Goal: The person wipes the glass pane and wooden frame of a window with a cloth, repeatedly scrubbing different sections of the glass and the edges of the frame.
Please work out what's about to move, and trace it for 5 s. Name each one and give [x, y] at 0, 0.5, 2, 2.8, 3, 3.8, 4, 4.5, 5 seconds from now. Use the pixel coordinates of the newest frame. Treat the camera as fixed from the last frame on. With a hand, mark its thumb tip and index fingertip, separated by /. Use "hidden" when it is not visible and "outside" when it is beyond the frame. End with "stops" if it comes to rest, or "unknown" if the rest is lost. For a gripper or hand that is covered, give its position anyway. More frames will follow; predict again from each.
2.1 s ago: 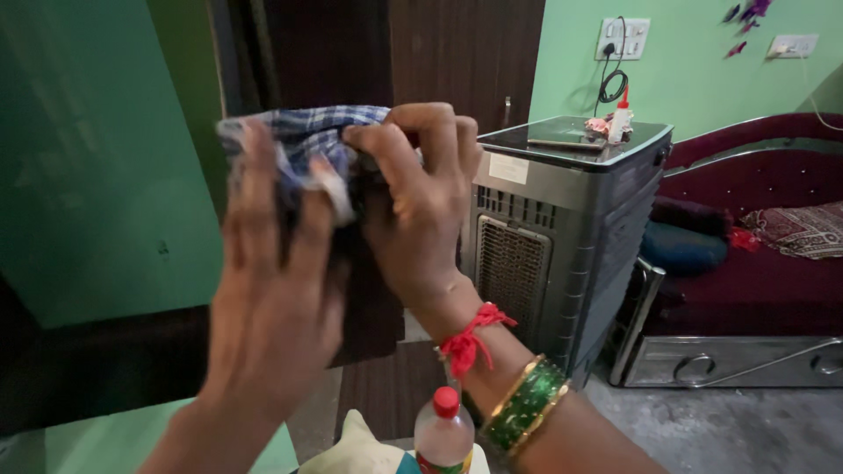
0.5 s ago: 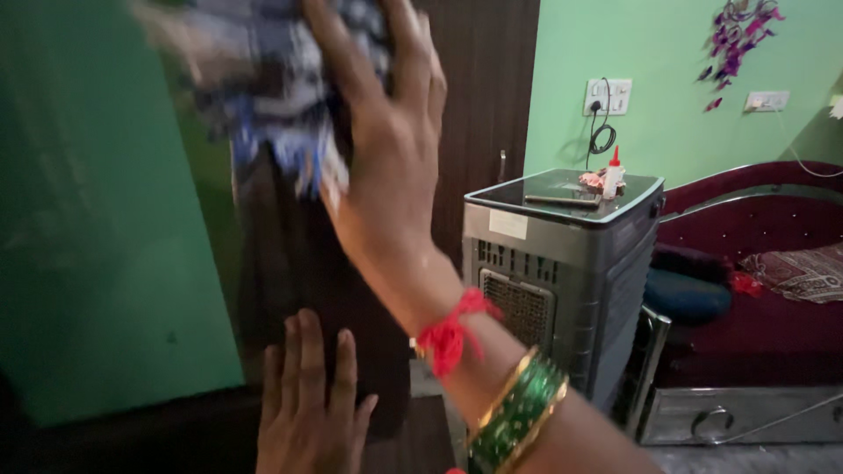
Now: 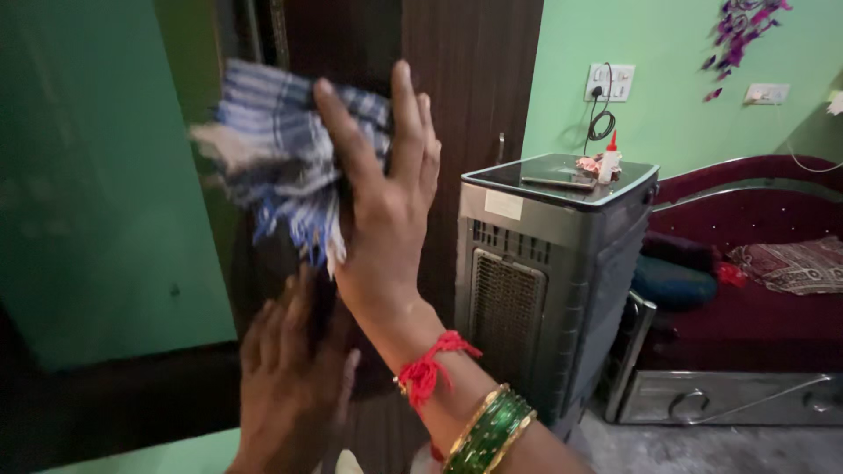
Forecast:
blue and white checked cloth: [290, 151] [288, 194] [327, 307] [374, 197] [379, 182] [292, 14] [336, 134] [400, 325] [449, 110]
dark wood-framed glass window panel: [191, 237] [194, 236] [194, 236] [207, 239] [211, 242] [90, 164] [91, 168] [77, 165] [151, 121]
left hand: [351, 355]/[333, 293] [314, 246]/[240, 185] [319, 343]/[324, 297] [281, 246]/[296, 191] [282, 210]/[298, 163] [379, 105]/outside [389, 97]/outside [329, 82]/outside [399, 143]/outside
right hand: [334, 173]/[325, 105] [372, 237]/[319, 175] [381, 318]/[352, 284] [417, 218]/[406, 179] [424, 205]/[414, 183] [411, 73]/outside [410, 192]/[443, 108] [423, 199]/[438, 127] [480, 125]/[442, 81]

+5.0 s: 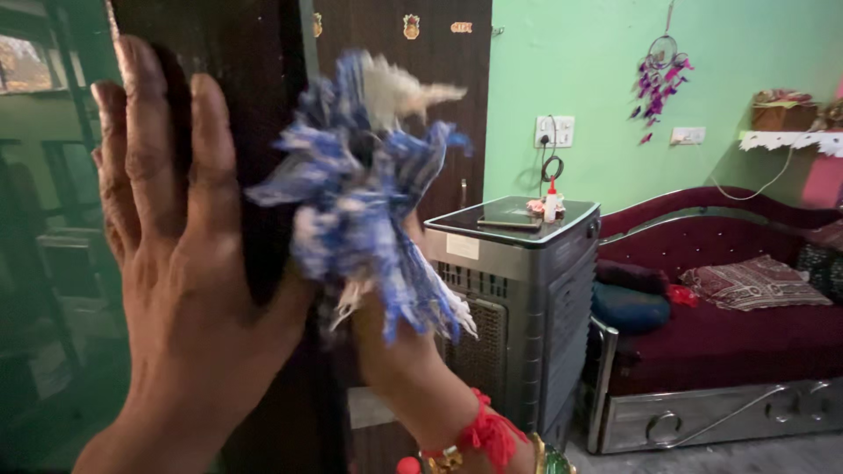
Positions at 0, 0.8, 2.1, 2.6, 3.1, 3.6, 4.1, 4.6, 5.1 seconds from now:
blue and white checked cloth: [362, 198] [373, 256] [360, 135] [363, 107] [326, 339] [346, 154] [329, 320] [338, 226] [329, 374]
dark wood-framed glass window panel: [145, 237] [189, 198] [178, 194] [147, 187] [128, 190] [138, 204] [157, 243] [153, 268] [148, 274]
left hand: [318, 231]/[199, 93] [225, 252]/[207, 185] [209, 246]/[186, 176] [265, 239]/[130, 87] [254, 226]/[131, 92] [255, 227]/[134, 98] [244, 238]/[113, 113] [254, 226]/[141, 117] [240, 247]/[122, 147]
right hand: [382, 209]/[358, 175] [362, 275]/[336, 295] [324, 156]/[285, 158] [293, 147]/[281, 170] [333, 234]/[240, 246] [357, 188]/[278, 187] [340, 258]/[256, 275] [321, 216]/[245, 243] [326, 413]/[320, 443]

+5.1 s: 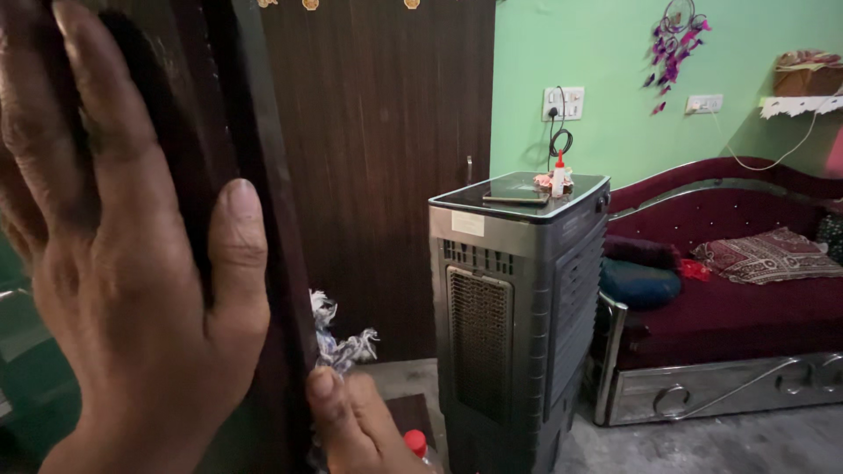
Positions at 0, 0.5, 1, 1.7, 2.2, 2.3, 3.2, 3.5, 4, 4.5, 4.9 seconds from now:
blue and white checked cloth: [332, 349] [335, 229] [348, 322] [348, 336] [348, 261] [350, 292] [350, 338] [358, 359] [348, 295] [353, 298] [366, 442]
dark wood-framed glass window panel: [132, 237] [127, 248] [184, 252] [192, 260] [193, 276] [193, 278] [204, 285] [209, 287] [203, 293] [190, 297] [185, 298]
left hand: [229, 207]/[84, 81] [294, 198]/[167, 62] [275, 238]/[182, 120] [271, 238]/[181, 127] [290, 237]/[199, 121] [291, 238]/[204, 118] [306, 238]/[223, 120] stops
right hand: [329, 388]/[323, 418] [338, 245]/[281, 293] [338, 320]/[276, 340] [332, 333]/[295, 378] [335, 263]/[288, 305] [331, 290]/[301, 335] [291, 348]/[272, 340] [314, 300]/[286, 310] [333, 292]/[301, 304] [334, 275]/[305, 290] [324, 326]/[300, 343]

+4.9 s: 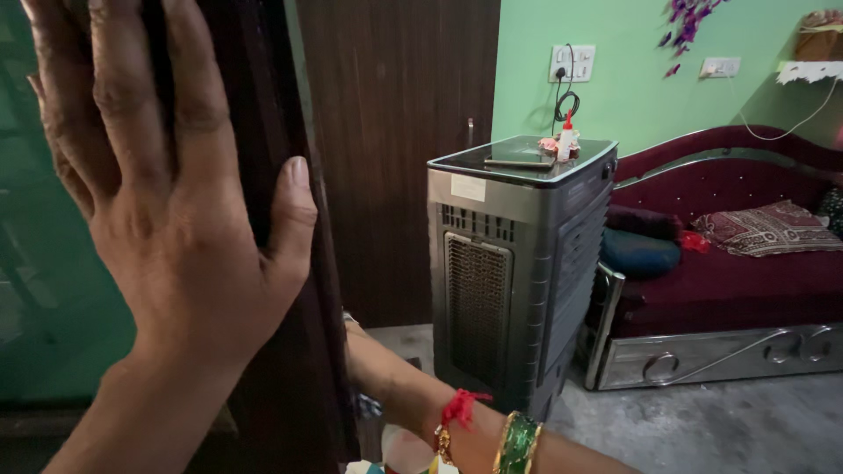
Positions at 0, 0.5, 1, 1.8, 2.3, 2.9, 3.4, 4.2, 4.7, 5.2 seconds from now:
blue and white checked cloth: [362, 402] [359, 147] [362, 295] [365, 382] [364, 188] [365, 232] [367, 274] [305, 138] [346, 292] [353, 333]
dark wood-framed glass window panel: [145, 237] [144, 239] [147, 233] [135, 248] [129, 248] [137, 254] [153, 252] [130, 255] [137, 247] [118, 257]
left hand: [290, 168]/[183, 18] [297, 166]/[192, 14] [291, 161]/[180, 13] [298, 165]/[191, 12] [299, 148]/[190, 8] [294, 222]/[236, 107] [300, 217]/[231, 102] [304, 216]/[242, 107] [277, 229]/[243, 112] [278, 227]/[237, 114]
right hand: [315, 282]/[290, 300] [354, 157]/[300, 178] [341, 305]/[317, 334] [296, 310]/[278, 302] [359, 194]/[309, 220] [324, 240]/[314, 280] [341, 290]/[328, 330] [311, 157]/[337, 119] [335, 326]/[356, 256] [337, 361]/[341, 305]

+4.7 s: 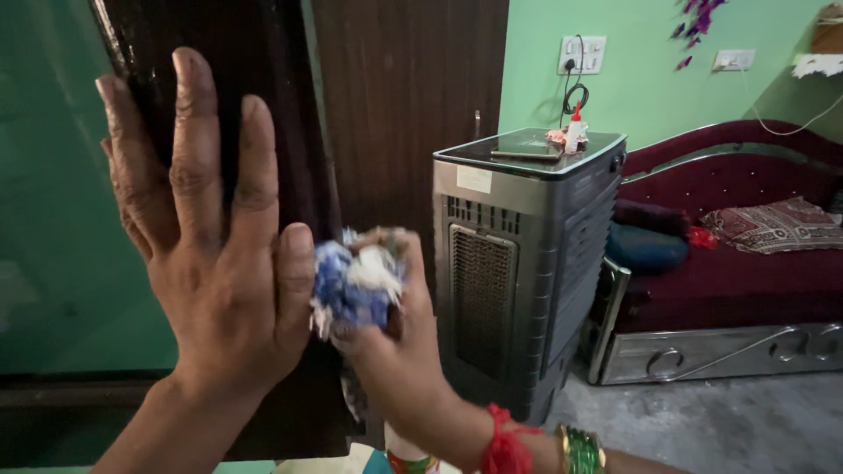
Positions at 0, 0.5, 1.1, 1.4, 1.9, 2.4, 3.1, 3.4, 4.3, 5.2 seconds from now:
blue and white checked cloth: [356, 283] [362, 323] [399, 313] [388, 361] [393, 337] [379, 333] [384, 322] [374, 331] [374, 316] [416, 287]
dark wood-framed glass window panel: [158, 230] [126, 241] [97, 258] [143, 281] [260, 320] [304, 316] [307, 310] [306, 313] [286, 304] [272, 275]
left hand: [293, 216]/[260, 101] [293, 214]/[254, 102] [326, 203]/[261, 93] [324, 218]/[260, 100] [335, 297]/[326, 203] [320, 291]/[311, 221] [318, 294]/[319, 218] [318, 295]/[324, 220] [328, 296]/[333, 222] [325, 294]/[329, 224]
right hand: [345, 316]/[366, 247] [346, 351]/[350, 296] [391, 351]/[383, 343] [371, 388]/[385, 368] [355, 365]/[353, 345] [375, 358]/[375, 364] [380, 335]/[369, 347] [371, 361]/[369, 347] [387, 301]/[375, 312] [427, 287]/[404, 249]

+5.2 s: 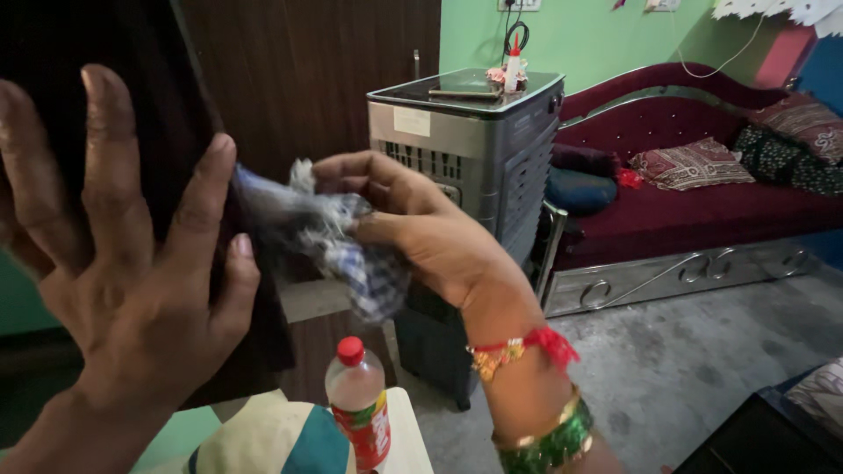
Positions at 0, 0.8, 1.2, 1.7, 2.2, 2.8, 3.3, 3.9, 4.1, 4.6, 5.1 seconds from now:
blue and white checked cloth: [336, 237] [387, 318] [356, 298] [404, 276] [425, 284] [358, 236] [367, 280] [260, 204] [253, 235] [242, 228] [267, 322]
dark wood-framed glass window panel: [112, 224] [303, 223] [303, 223] [303, 223] [303, 223] [303, 223] [303, 223] [162, 220] [153, 237] [118, 233] [86, 252]
left hand: [225, 252]/[217, 165] [331, 259]/[358, 220] [342, 270]/[336, 236] [346, 265]/[352, 245] [376, 285]/[362, 167] [328, 236]/[337, 177] [323, 200]/[312, 125] [118, 207]/[103, 155] [118, 194]/[91, 114] [133, 202]/[102, 110] [143, 201]/[132, 100]
right hand: [348, 237]/[320, 195] [376, 248]/[361, 189] [352, 211]/[346, 181] [410, 226]/[390, 184] [417, 214]/[402, 177] [452, 161]/[441, 131] [330, 283]/[336, 129] [283, 144]/[306, 124] [281, 190]/[280, 164] [214, 250]/[275, 180] [292, 273]/[285, 264]

